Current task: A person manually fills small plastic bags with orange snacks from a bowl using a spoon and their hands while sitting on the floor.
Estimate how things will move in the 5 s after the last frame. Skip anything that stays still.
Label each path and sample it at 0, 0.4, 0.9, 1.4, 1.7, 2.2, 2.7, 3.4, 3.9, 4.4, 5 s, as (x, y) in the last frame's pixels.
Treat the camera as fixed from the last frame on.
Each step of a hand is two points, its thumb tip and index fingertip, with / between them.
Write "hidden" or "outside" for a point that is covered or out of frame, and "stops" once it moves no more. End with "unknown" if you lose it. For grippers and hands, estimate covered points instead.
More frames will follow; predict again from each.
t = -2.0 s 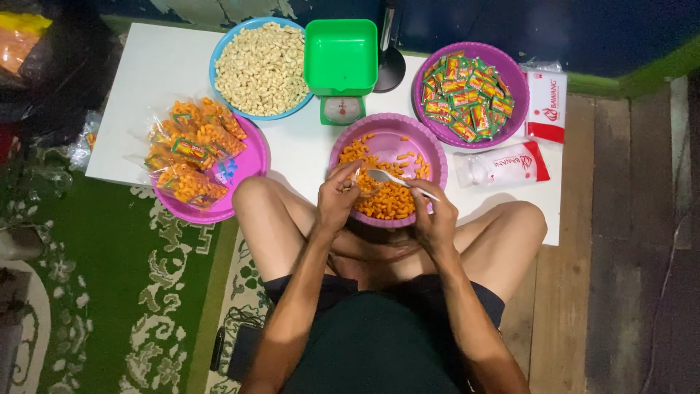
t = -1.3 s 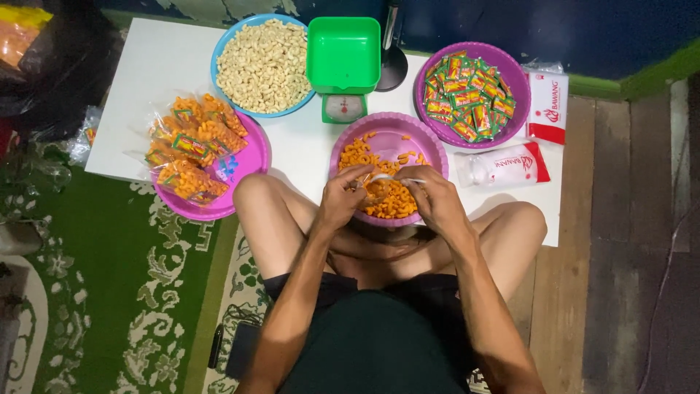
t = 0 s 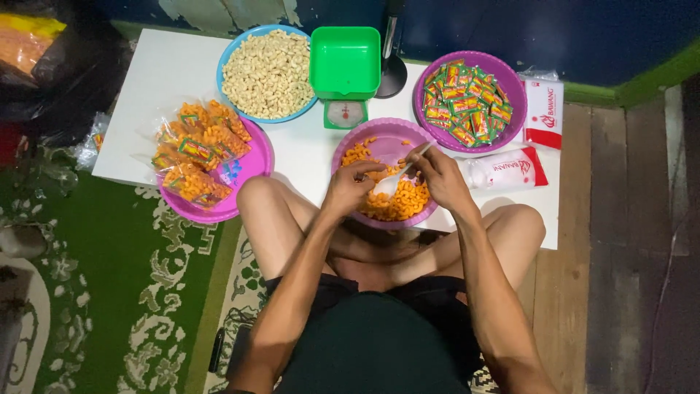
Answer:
white plastic spoon: (402, 171) (407, 169) (399, 174) (401, 176) (407, 174) (420, 177) (382, 188) (387, 185) (391, 184) (376, 177) (397, 174)
left hand: (368, 185)/(385, 169) (366, 177)/(378, 159) (363, 179)/(366, 170) (373, 176)/(368, 165) (362, 175)/(367, 165) (366, 187)/(366, 166) (377, 191)/(368, 165) (373, 197)/(372, 165) stops
right hand: (414, 156)/(408, 162) (422, 160)/(416, 162) (410, 170)/(404, 169) (415, 173)/(407, 172) (425, 173)/(418, 172) (426, 183)/(422, 174) (386, 200)/(381, 191) (394, 194)/(387, 189) (398, 187)/(390, 183) (380, 171)/(380, 169) (405, 165)/(401, 170)

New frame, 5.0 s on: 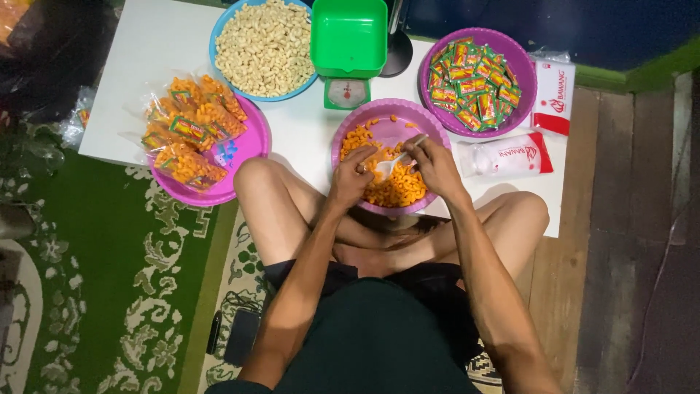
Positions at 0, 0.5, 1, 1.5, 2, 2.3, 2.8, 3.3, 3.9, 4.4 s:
white plastic spoon: (400, 156) (405, 171) (431, 161) (392, 171) (398, 171) (394, 169) (396, 166) (397, 166) (394, 164) (404, 161)
right hand: (409, 147)/(404, 152) (420, 169)/(412, 168) (452, 167)/(446, 160) (399, 184)/(391, 176) (404, 175)/(396, 172) (404, 168)/(399, 166) (405, 163)/(399, 162) (408, 161)/(404, 168) (403, 161)/(398, 162) (426, 157)/(417, 156)

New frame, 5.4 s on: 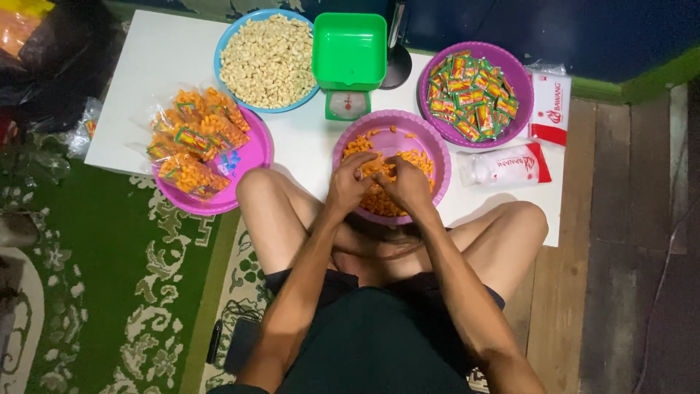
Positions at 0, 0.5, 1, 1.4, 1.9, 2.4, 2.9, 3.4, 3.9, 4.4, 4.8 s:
white plastic spoon: (406, 185) (407, 192) (407, 192) (407, 192) (407, 192) (407, 192) (407, 192) (407, 188) (407, 186) (427, 181) (412, 175)
small clear plastic bag of orange snacks: (376, 173) (369, 123) (364, 52) (359, 54) (355, 56) (359, 64) stops
left hand: (368, 179)/(378, 156) (359, 103)/(358, 105) (345, 41)/(340, 37) (330, 43)/(336, 43) (334, 39)/(334, 42) (334, 44)/(335, 48) (345, 39)/(334, 49) (356, 175)/(351, 165) (363, 201)/(356, 179) (364, 207)/(358, 184) (365, 208)/(358, 188)
right hand: (378, 176)/(389, 164) (404, 100)/(398, 101) (391, 32)/(385, 36) (382, 36)/(382, 38) (387, 32)/(381, 33) (388, 33)/(383, 34) (388, 49)/(387, 49) (409, 170)/(413, 172) (410, 197)/(416, 197) (431, 184)/(434, 186) (414, 190)/(414, 185)

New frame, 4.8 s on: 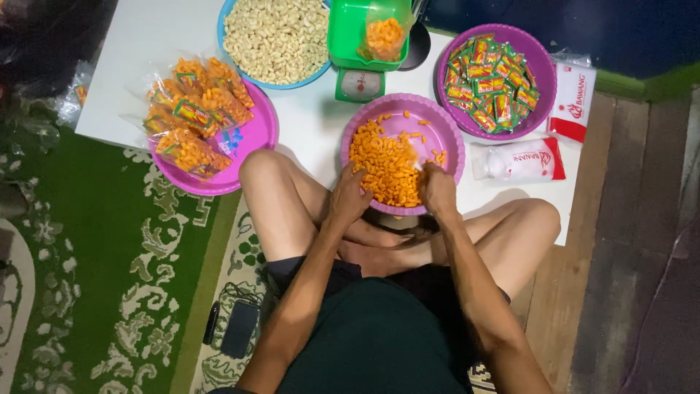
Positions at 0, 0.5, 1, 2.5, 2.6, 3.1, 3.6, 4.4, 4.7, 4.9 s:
white plastic spoon: (422, 159) (427, 162) (417, 160) (411, 9) (421, 11) (448, 142) (409, 132) (435, 138) (437, 153) (444, 153)
pink bowl of loose orange snacks: (402, 153) (399, 151) (402, 152) (390, 167) (390, 167) (394, 155) (394, 153) (398, 152) stops
left hand: (370, 190)/(364, 169) (368, 189)/(362, 168) (369, 189)/(365, 168) (388, 54)/outside (389, 56)/(360, 6) (349, 182)/(346, 155) stops
right hand: (422, 175)/(422, 170) (439, 165)/(437, 160) (440, 160)/(431, 159) (448, 11)/(435, 6) (464, 19)/(450, 10) (459, 149)/(456, 140) (427, 143)/(419, 134) (436, 153)/(442, 142) (441, 165)/(443, 157) (454, 169)/(456, 168)

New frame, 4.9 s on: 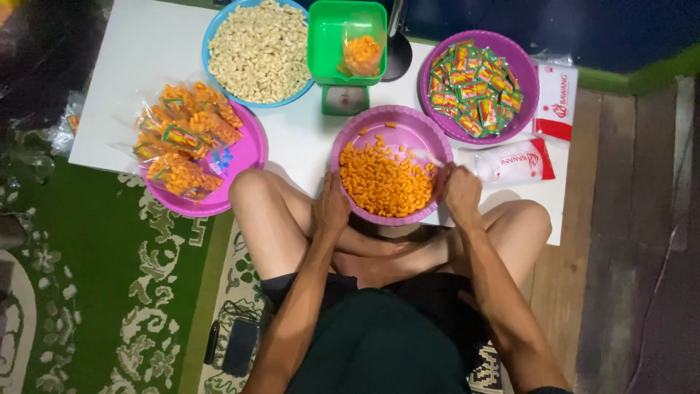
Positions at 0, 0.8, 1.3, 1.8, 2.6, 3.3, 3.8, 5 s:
white plastic spoon: (435, 162) (420, 181) (420, 183) (435, 163) (418, 163) (414, 165) (419, 78) (429, 157)
left hand: (344, 196)/(337, 171) (345, 197)/(338, 170) (346, 195)/(339, 169) (344, 189)/(336, 164) (344, 194)/(335, 169) (343, 196)/(335, 172) (386, 96)/(341, 41) (343, 182)/(347, 187)
right hand: (447, 177)/(449, 176) (430, 206)/(430, 195) (430, 204)/(431, 194) (446, 180)/(447, 177) (437, 178)/(433, 169) (440, 177)/(434, 169) (454, 93)/(444, 84) (449, 173)/(446, 168)

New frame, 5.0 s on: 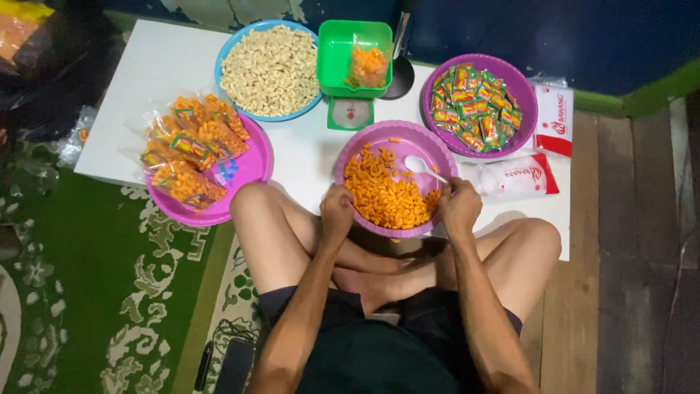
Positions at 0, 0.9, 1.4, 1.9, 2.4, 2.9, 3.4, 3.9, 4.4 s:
white plastic spoon: (430, 173) (403, 169) (404, 175) (407, 183) (417, 171) (423, 61) (432, 52) (417, 185) (414, 168)
left hand: (347, 197)/(351, 201) (365, 197)/(344, 166) (369, 201)/(348, 167) (369, 200)/(349, 171) (368, 199)/(348, 170) (369, 117)/(343, 71) (349, 110)/(337, 75) (356, 195)/(347, 171) (354, 189)/(347, 167)
right hand: (449, 188)/(447, 183) (415, 176)/(411, 170) (419, 184)/(414, 179) (426, 191)/(420, 186) (444, 183)/(440, 179) (461, 76)/(458, 68) (463, 76)/(457, 64) (430, 195)/(425, 189) (435, 177)/(430, 174)

